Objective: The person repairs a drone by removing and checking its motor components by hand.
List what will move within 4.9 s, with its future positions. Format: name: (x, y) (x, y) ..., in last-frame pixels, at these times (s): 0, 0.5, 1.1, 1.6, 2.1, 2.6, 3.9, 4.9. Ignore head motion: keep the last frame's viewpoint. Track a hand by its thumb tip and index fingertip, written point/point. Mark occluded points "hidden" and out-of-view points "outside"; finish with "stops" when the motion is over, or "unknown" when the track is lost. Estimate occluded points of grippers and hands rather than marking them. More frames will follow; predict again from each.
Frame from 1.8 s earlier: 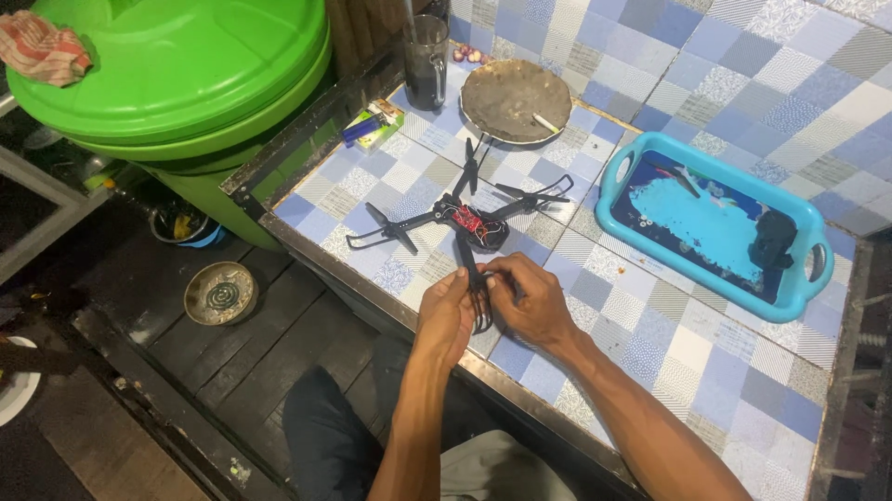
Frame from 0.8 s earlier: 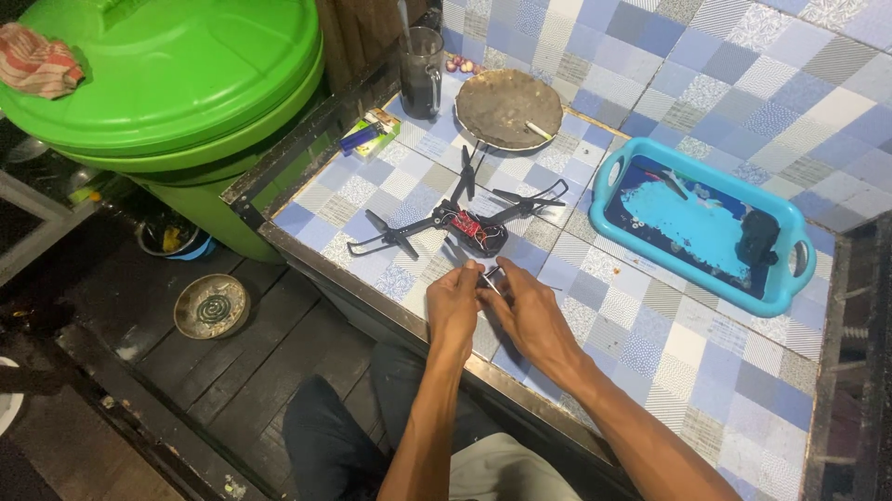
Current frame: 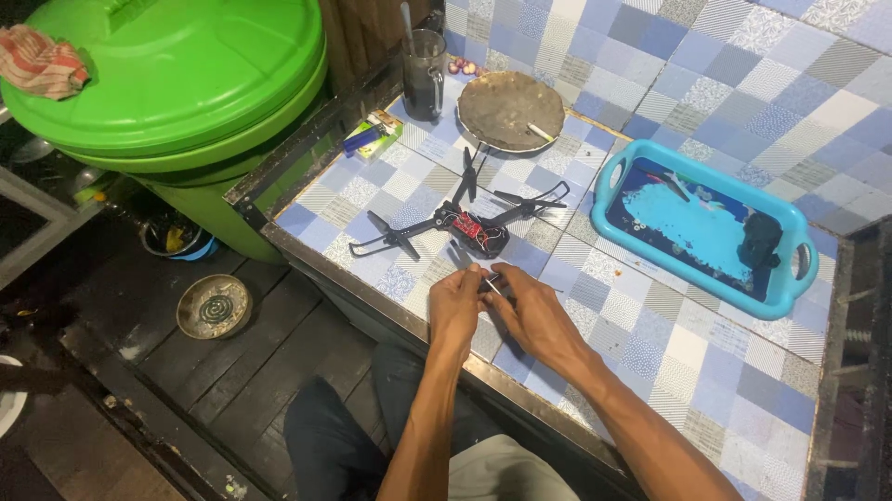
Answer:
black propeller guard: hidden hidden (512, 285) (629, 205) (673, 170) stops
right hand: (493, 296)/(494, 269) (492, 294)/(489, 277) (505, 291)/(502, 260) (626, 203)/(629, 200) (682, 169)/(682, 161) (674, 171)/(678, 165) (681, 183)/(677, 174) (675, 180)/(678, 177)

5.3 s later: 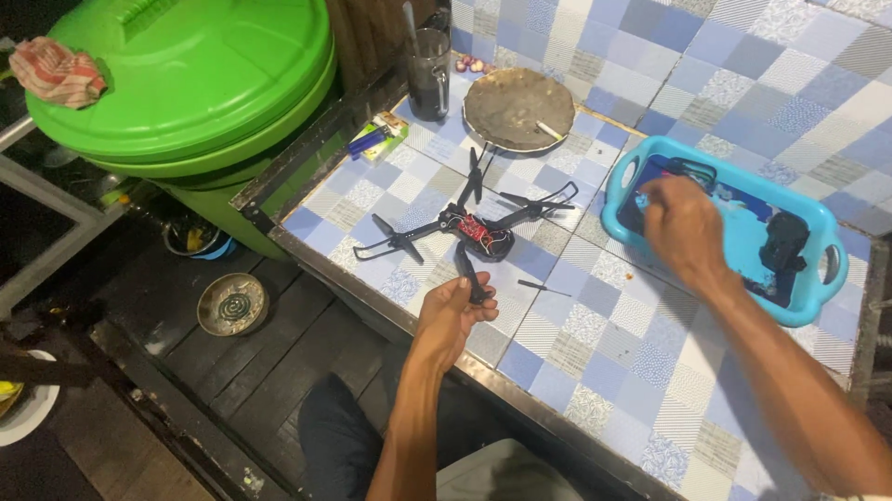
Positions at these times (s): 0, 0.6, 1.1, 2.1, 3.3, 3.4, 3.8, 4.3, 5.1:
right hand: (657, 203)/(648, 194) (543, 302)/(541, 286) (537, 293)/(538, 285) (505, 347)/(503, 347) (533, 316)/(517, 305) (532, 318)/(514, 307) (526, 307)/(523, 307) (477, 454)/(502, 450) (573, 243)/(560, 250)

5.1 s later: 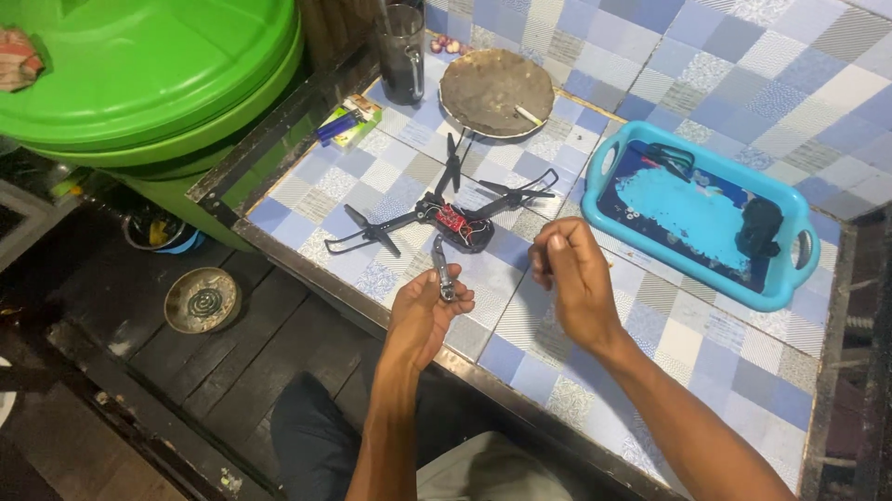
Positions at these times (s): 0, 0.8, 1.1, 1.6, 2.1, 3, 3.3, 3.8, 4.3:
small black screwdriver: hidden (498, 270) (493, 271) (496, 271) (491, 270) (480, 278) (483, 272) (475, 271) (478, 277)
right hand: (553, 238)/(540, 246) (505, 262)/(505, 259) (501, 273)/(495, 265) (496, 274)/(493, 267) (498, 270)/(502, 264) (483, 279)/(481, 274) (506, 274)/(497, 276) (482, 268)/(472, 276) (493, 276)/(481, 274)

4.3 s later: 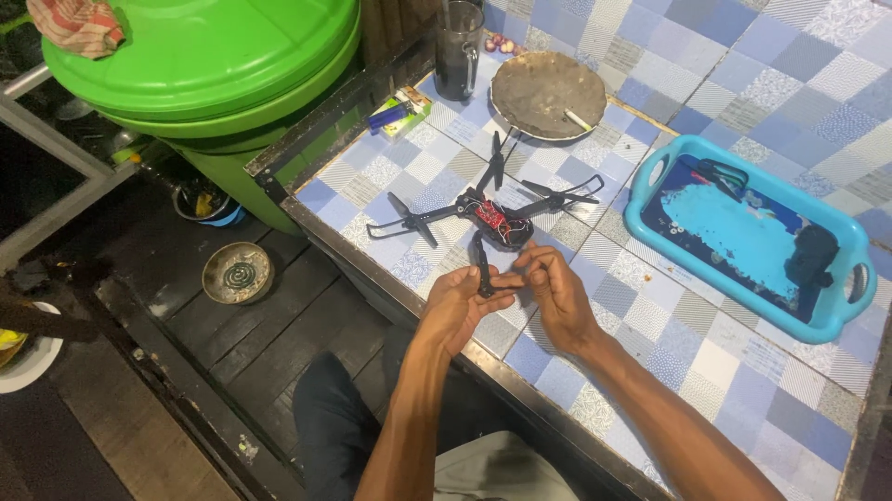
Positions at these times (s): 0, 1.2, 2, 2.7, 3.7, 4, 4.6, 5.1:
small black screwdriver: (519, 274) (515, 369) (529, 390) (521, 264) (522, 255) (522, 254) (509, 253) (505, 253)
left hand: (477, 264)/(495, 274) (473, 266)/(492, 273) (473, 267)/(493, 272) (469, 263)/(494, 264) (467, 258)/(491, 256) (473, 259)/(492, 258) (477, 260)/(492, 246) (477, 262)/(490, 246)
right hand: (534, 274)/(521, 271) (524, 372)/(535, 380) (543, 399)/(557, 402) (539, 245)/(530, 239) (530, 258)/(525, 250) (527, 256)/(521, 247) (503, 253)/(498, 239) (503, 253)/(497, 238)

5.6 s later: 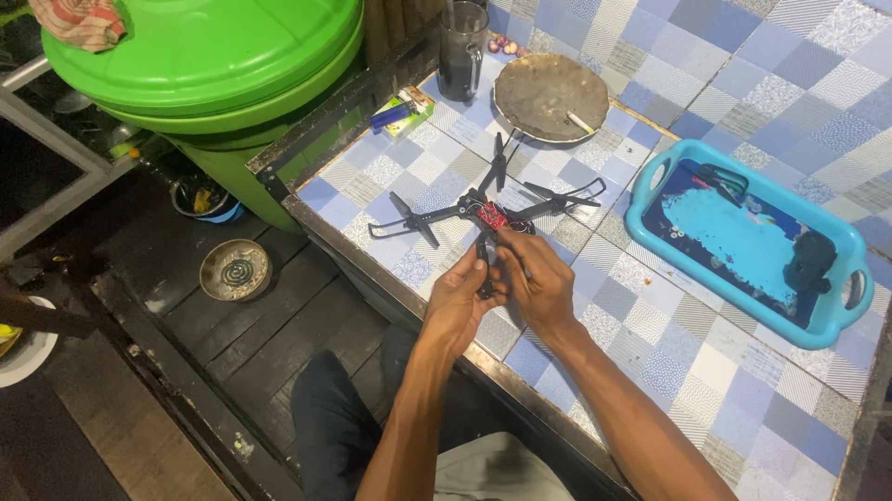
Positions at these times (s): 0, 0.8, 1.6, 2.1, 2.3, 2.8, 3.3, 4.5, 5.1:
small black screwdriver: (502, 246) (503, 245) (503, 244) (503, 244) (503, 243) (504, 245) (515, 264) hidden (533, 394)
right hand: (500, 250)/(502, 229) (498, 253)/(499, 230) (499, 252)/(497, 231) (499, 249)/(496, 233) (501, 248)/(494, 233) (528, 246)/(521, 243) (535, 261)/(525, 268) (523, 367)/(520, 369) (564, 417)/(587, 426)

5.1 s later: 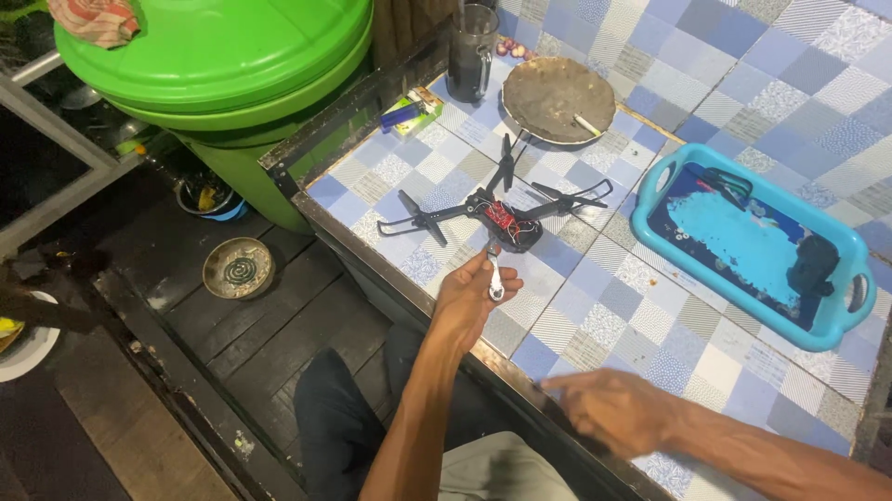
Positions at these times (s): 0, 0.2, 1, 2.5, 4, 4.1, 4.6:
small black screwdriver: (538, 390) (600, 295) (519, 241) (508, 241) (511, 233) (507, 233) (502, 227)
right hand: (568, 413)/(591, 421) (572, 284)/(574, 291) (528, 235)/(520, 228) (516, 241)/(507, 229) (514, 236)/(505, 212) (503, 245)/(503, 219) (505, 230)/(494, 214)

